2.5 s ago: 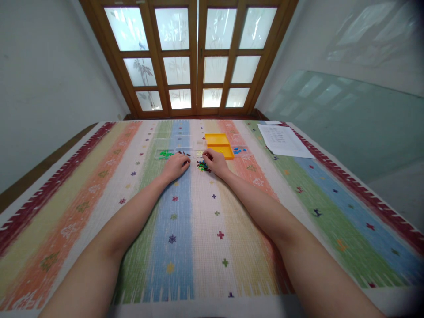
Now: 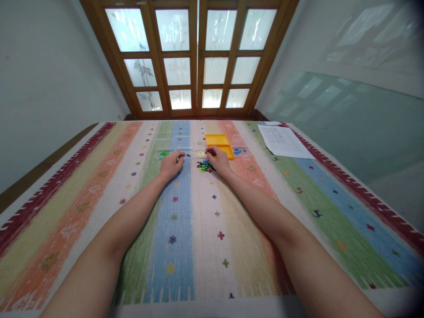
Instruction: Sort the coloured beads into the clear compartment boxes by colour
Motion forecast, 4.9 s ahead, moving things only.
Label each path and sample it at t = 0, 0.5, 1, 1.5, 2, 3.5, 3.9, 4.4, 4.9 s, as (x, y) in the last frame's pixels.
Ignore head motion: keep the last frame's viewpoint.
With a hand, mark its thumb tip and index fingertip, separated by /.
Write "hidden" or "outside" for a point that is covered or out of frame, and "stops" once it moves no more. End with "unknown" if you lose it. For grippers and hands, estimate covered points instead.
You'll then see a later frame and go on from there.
small yellow bead: hidden hidden hidden hidden hidden (207, 156) (219, 148) hidden hidden
right hand: (208, 154)/(205, 152) (209, 155)/(205, 155) (205, 171)/(201, 171) (201, 171)/(199, 171) (218, 150)/(217, 150) (207, 157)/(207, 158) (220, 149)/(219, 150) (201, 166)/(200, 166) (199, 168)/(198, 169)

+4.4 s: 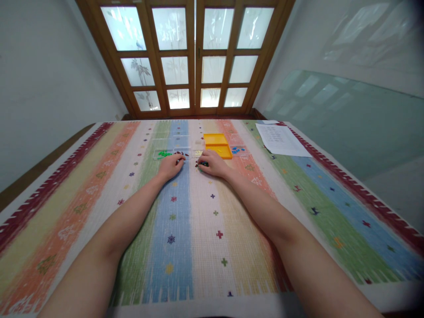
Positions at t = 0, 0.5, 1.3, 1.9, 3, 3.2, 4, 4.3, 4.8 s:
left hand: (183, 161)/(186, 160) (183, 161)/(186, 161) (197, 174)/(202, 169) (186, 164)/(189, 164) stops
right hand: (200, 165)/(199, 165) (197, 168)/(197, 168) (211, 152)/(209, 153) (196, 169)/(195, 168) (201, 162)/(201, 162) (205, 158)/(203, 158) (202, 163)/(199, 164) (201, 169)/(198, 168) (200, 168)/(197, 168)

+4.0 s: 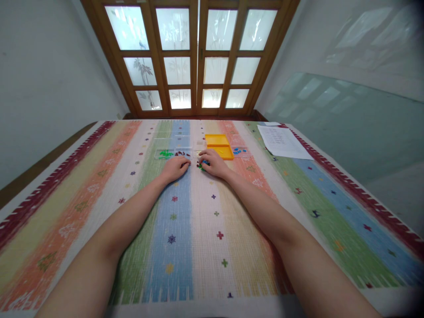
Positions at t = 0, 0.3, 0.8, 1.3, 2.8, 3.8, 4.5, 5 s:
left hand: (189, 164)/(191, 165) (189, 164)/(191, 166) (189, 164)/(191, 166) (189, 164)/(191, 166) (196, 171)/(201, 170) (187, 163)/(188, 164) (168, 151)/(168, 151) (181, 155)/(183, 155)
right hand: (203, 164)/(200, 165) (202, 169)/(200, 169) (202, 168)/(198, 169) (202, 162)/(202, 163) (208, 153)/(204, 151) (212, 151)/(209, 151) (211, 152)/(207, 152) (210, 153)/(206, 153)

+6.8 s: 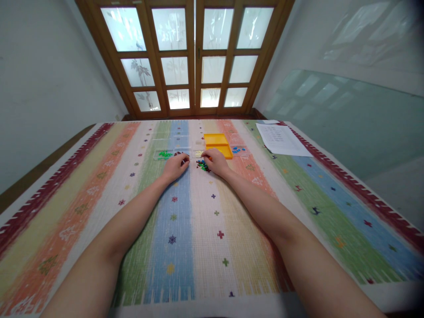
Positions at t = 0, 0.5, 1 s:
small dark purple bead: (188, 159) (176, 152) hidden
left hand: (188, 163)/(190, 163) (176, 154)/(177, 152) (185, 161)/(189, 159)

